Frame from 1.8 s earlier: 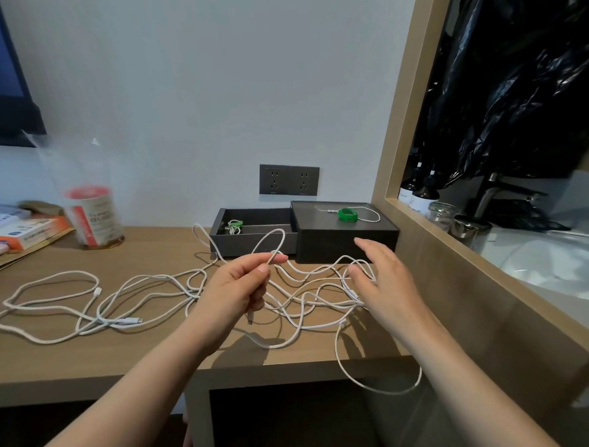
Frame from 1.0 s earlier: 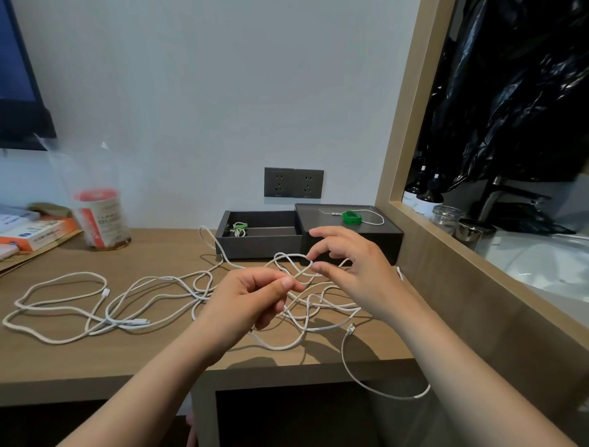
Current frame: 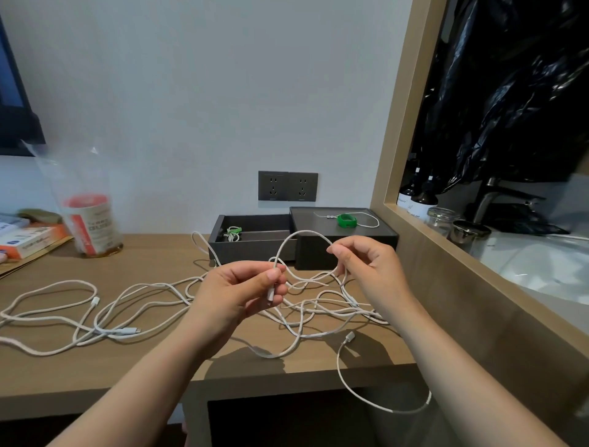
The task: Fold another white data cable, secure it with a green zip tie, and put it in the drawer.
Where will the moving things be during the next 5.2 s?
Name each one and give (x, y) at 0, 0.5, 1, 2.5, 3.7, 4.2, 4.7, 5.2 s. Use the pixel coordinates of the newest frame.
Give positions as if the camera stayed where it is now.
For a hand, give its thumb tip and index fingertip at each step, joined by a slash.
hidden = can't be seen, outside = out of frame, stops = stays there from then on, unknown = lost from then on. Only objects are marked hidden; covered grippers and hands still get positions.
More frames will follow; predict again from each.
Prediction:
white data cable: (304, 232) (319, 224) (304, 235) (297, 266) (309, 255) (320, 263) (326, 261) (329, 264)
left hand: (277, 275)/(288, 272) (297, 263)/(303, 256) (271, 240)/(276, 237) (286, 246)/(291, 250) (293, 261)/(305, 270) (299, 266)/(309, 275) (310, 265)/(322, 276) (315, 268)/(334, 274)
right hand: (334, 246)/(326, 251) (347, 254)/(337, 245) (357, 286)/(351, 283) (329, 290)/(324, 291) (354, 258)/(353, 264) (348, 246)/(353, 261) (345, 240)/(341, 248) (343, 238)/(343, 247)

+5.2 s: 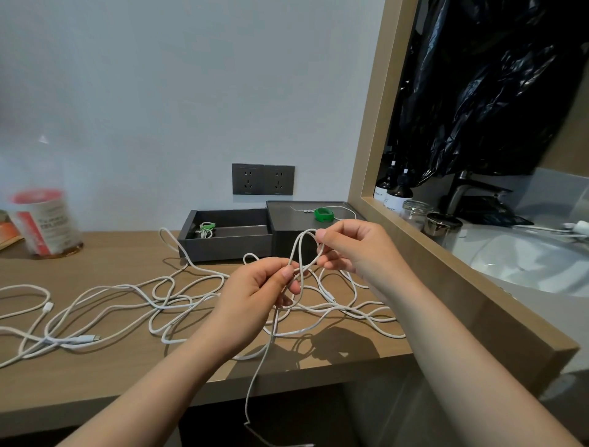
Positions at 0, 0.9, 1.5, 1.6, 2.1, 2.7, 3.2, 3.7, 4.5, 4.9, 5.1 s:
white data cable: (301, 261) (308, 266) (282, 248) (281, 241) (262, 231) (259, 239) (257, 246) (281, 259) (309, 269) (312, 270) (305, 267)
left hand: (287, 265)/(307, 271) (305, 281)/(320, 287) (279, 246)/(296, 260) (279, 240)/(295, 252) (260, 225)/(277, 235) (257, 240)/(271, 255) (252, 246)/(265, 265) (273, 261)/(285, 282) (296, 270)/(322, 282) (305, 279)/(325, 301) (300, 275)/(313, 298)
right hand: (316, 233)/(315, 243) (318, 239)/(314, 244) (337, 263)/(329, 260) (330, 284)/(319, 280) (296, 312)/(291, 320) (325, 329)/(325, 335) (337, 317)/(337, 322) (331, 270)/(326, 279) (327, 246)/(321, 249) (325, 242)/(319, 246) (324, 242)/(319, 246)

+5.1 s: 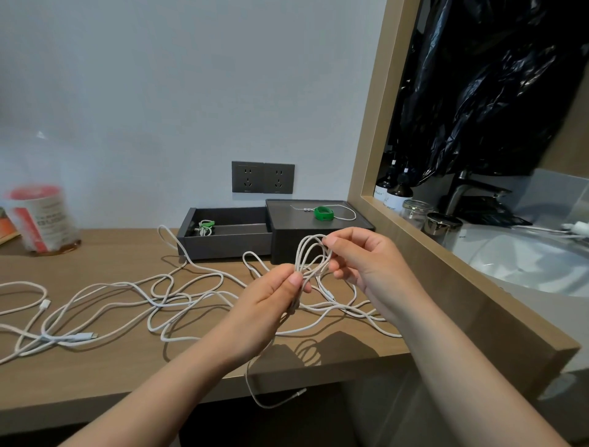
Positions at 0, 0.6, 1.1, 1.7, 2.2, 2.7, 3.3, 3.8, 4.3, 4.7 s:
white data cable: (306, 265) (310, 269) (300, 265) (305, 265) (255, 219) (240, 216) (276, 254) (292, 270) (308, 276) (315, 282)
left hand: (301, 273)/(314, 296) (304, 274)/(321, 293) (295, 270)/(300, 293) (302, 275)/(303, 298) (259, 222)/(269, 235) (243, 220)/(251, 230) (273, 259)/(278, 278) (290, 277)/(294, 296) (303, 286)/(306, 306) (309, 290)/(319, 307)
right hand: (325, 240)/(320, 244) (326, 244)/(319, 247) (321, 248)/(317, 249) (321, 247)/(316, 237) (323, 291)/(313, 292) (284, 321)/(281, 331) (330, 301)/(327, 310) (332, 279)/(329, 288) (331, 266)/(328, 273) (330, 260)/(325, 260)

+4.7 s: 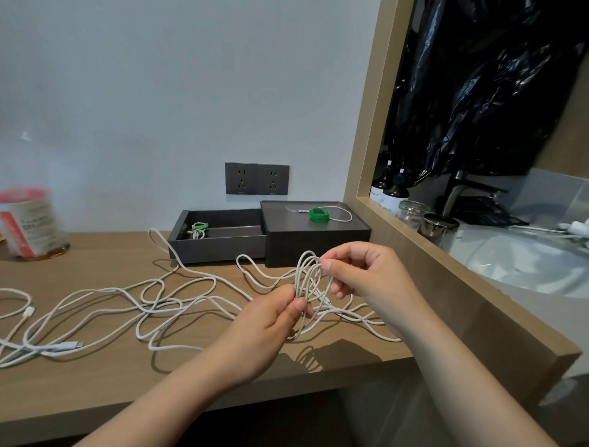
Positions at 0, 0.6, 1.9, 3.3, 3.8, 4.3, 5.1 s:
white data cable: (308, 287) (308, 285) (251, 247) (301, 290) (308, 298) (282, 289) (279, 296)
left hand: (302, 295)/(313, 313) (303, 294)/(305, 314) (257, 246)/(267, 258) (301, 288)/(301, 312) (311, 301)/(309, 325) (282, 291)/(281, 312) (278, 299)/(279, 317)
right hand: (324, 264)/(318, 264) (322, 254)/(316, 254) (310, 310)/(304, 309) (314, 291)/(314, 294) (313, 289)/(312, 290) (359, 281)/(353, 283) (327, 301)/(344, 264)

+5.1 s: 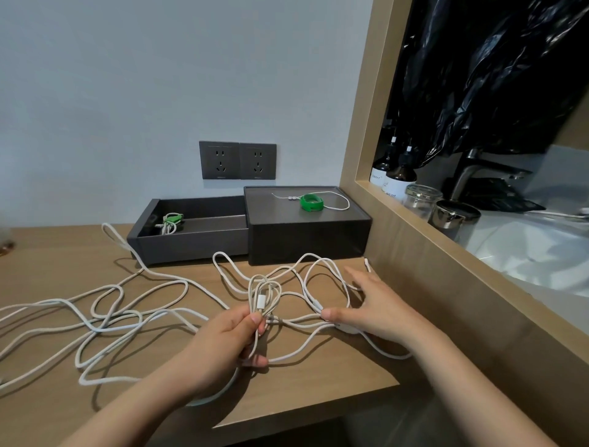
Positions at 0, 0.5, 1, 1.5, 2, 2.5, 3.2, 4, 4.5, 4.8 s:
white data cable: (260, 308) (254, 312) (263, 321) (265, 278) (255, 199) (258, 189) (243, 182) (237, 184) (242, 187) (242, 188)
white data cable: (318, 304) (309, 299) (331, 310) (323, 312) stops
green cable tie strap: (311, 202) (311, 202) (311, 202) (311, 202) (311, 202) (322, 189) (291, 196) (295, 197) (284, 204) (286, 198)
left hand: (259, 312)/(260, 335) (251, 316)/(255, 339) (261, 323)/(265, 348) (261, 282)/(265, 306) (254, 204)/(261, 219) (258, 191)/(263, 206) (245, 185)/(252, 199) (239, 188)/(245, 201) (243, 191)/(249, 203) (243, 191)/(249, 204)
right hand: (320, 311)/(341, 262) (312, 301)/(306, 276) (340, 304)/(331, 277) (346, 273)/(344, 243) (314, 205)/(313, 192) (321, 176)/(319, 186) (270, 192)/(281, 199) (286, 211)/(285, 188) (293, 207)/(293, 201) (284, 215)/(284, 211)

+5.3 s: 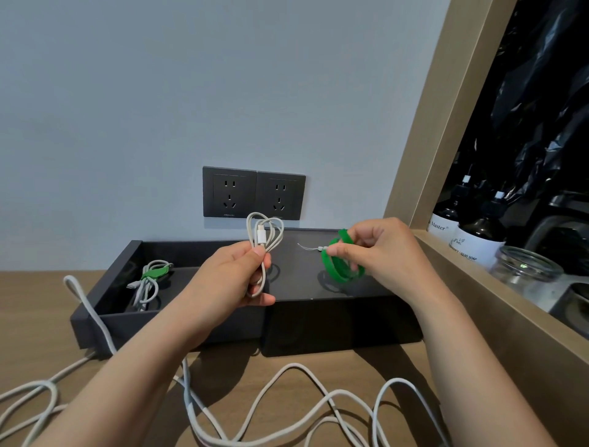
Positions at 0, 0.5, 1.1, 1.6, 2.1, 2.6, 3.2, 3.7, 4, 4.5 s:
white data cable: (263, 242) (265, 241) (267, 239) (286, 247) (283, 248) (286, 246) (289, 246) (277, 235) (304, 247) (309, 261)
green cable tie strap: (340, 261) (338, 251) (343, 266) (310, 272) (311, 277) (311, 280) (311, 280) (326, 277) (335, 278) (344, 275)
left hand: (262, 247)/(271, 269) (263, 243)/(272, 268) (265, 245)/(274, 266) (288, 256)/(292, 279) (285, 252)/(287, 278) (289, 255)/(291, 279) (284, 249)/(285, 279) (269, 239)/(276, 267) (293, 254)/(288, 282) (294, 265)/(283, 295)
right hand: (324, 246)/(339, 259) (351, 231)/(343, 232) (334, 229)/(324, 241) (304, 246)/(294, 249) (306, 252)/(303, 247) (305, 253)/(307, 249) (299, 259)/(316, 249) (309, 255)/(311, 265) (327, 260)/(321, 268) (342, 256)/(331, 251)

